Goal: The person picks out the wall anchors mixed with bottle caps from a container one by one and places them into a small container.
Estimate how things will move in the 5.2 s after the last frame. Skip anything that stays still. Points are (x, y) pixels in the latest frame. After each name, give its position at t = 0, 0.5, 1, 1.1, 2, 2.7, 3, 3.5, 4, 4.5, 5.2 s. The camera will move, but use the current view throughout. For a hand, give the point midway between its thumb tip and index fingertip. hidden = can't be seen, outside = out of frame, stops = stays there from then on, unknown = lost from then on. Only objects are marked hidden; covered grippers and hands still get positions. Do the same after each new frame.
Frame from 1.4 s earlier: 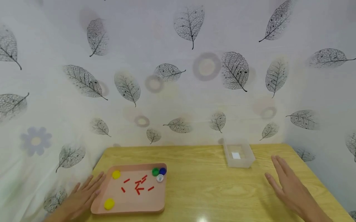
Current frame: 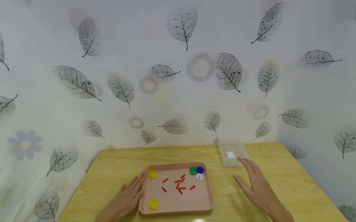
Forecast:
pink plastic tray: (176, 188) (190, 187) stops
red wall anchor: (192, 187) (192, 187) (192, 187) (192, 187) (192, 187) (203, 182) (201, 182) (199, 177) (202, 163) (218, 152) (227, 146)
left hand: (146, 181) (157, 179) unknown
right hand: (235, 166) (222, 166) (211, 175) (209, 176) (206, 187) (207, 189) (206, 188) (208, 183) (213, 171) (226, 158) (233, 152)

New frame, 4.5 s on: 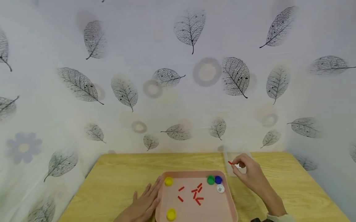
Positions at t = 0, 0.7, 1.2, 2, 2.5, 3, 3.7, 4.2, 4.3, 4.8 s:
red wall anchor: (231, 163) (238, 157) (240, 157) (239, 160) hidden hidden hidden hidden hidden hidden
right hand: (233, 166) (240, 161) (242, 161) (241, 163) (241, 162) (243, 162) (232, 169) (220, 177) (216, 180) (207, 189)

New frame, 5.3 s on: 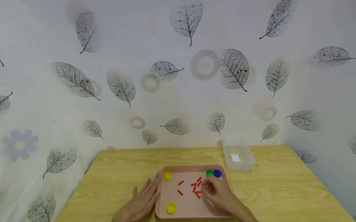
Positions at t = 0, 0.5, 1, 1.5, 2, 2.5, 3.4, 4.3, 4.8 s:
red wall anchor: (199, 192) (199, 192) (200, 193) (200, 193) (200, 190) (204, 184) (218, 160) (235, 151) (238, 151)
right hand: (203, 188) (202, 193) (202, 194) (202, 194) (202, 191) (207, 186) (221, 163) (239, 155) (242, 156)

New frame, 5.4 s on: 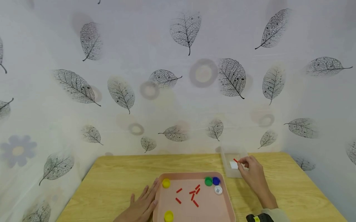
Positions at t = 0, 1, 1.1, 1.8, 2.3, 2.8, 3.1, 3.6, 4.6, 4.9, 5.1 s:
right hand: (239, 165) (239, 164) (239, 163) (234, 162) (228, 168) (218, 178) (211, 186) (201, 195) (198, 208) stops

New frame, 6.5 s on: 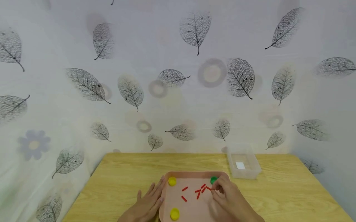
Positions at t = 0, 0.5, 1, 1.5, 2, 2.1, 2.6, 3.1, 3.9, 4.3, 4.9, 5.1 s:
red wall anchor: (209, 188) (218, 178) (227, 168) (233, 161) (236, 157) (237, 156) (238, 157) (236, 163) stops
right hand: (212, 192) (221, 182) (230, 172) (237, 165) (240, 161) (241, 160) (242, 160) (242, 161) (239, 161) (237, 163) (228, 167) (223, 168)

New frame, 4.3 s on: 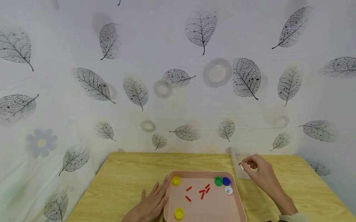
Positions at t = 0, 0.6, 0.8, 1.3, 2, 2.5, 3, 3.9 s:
right hand: (243, 164) (234, 168) (228, 169) (214, 179) (205, 194) (202, 198) (205, 199) (207, 193)

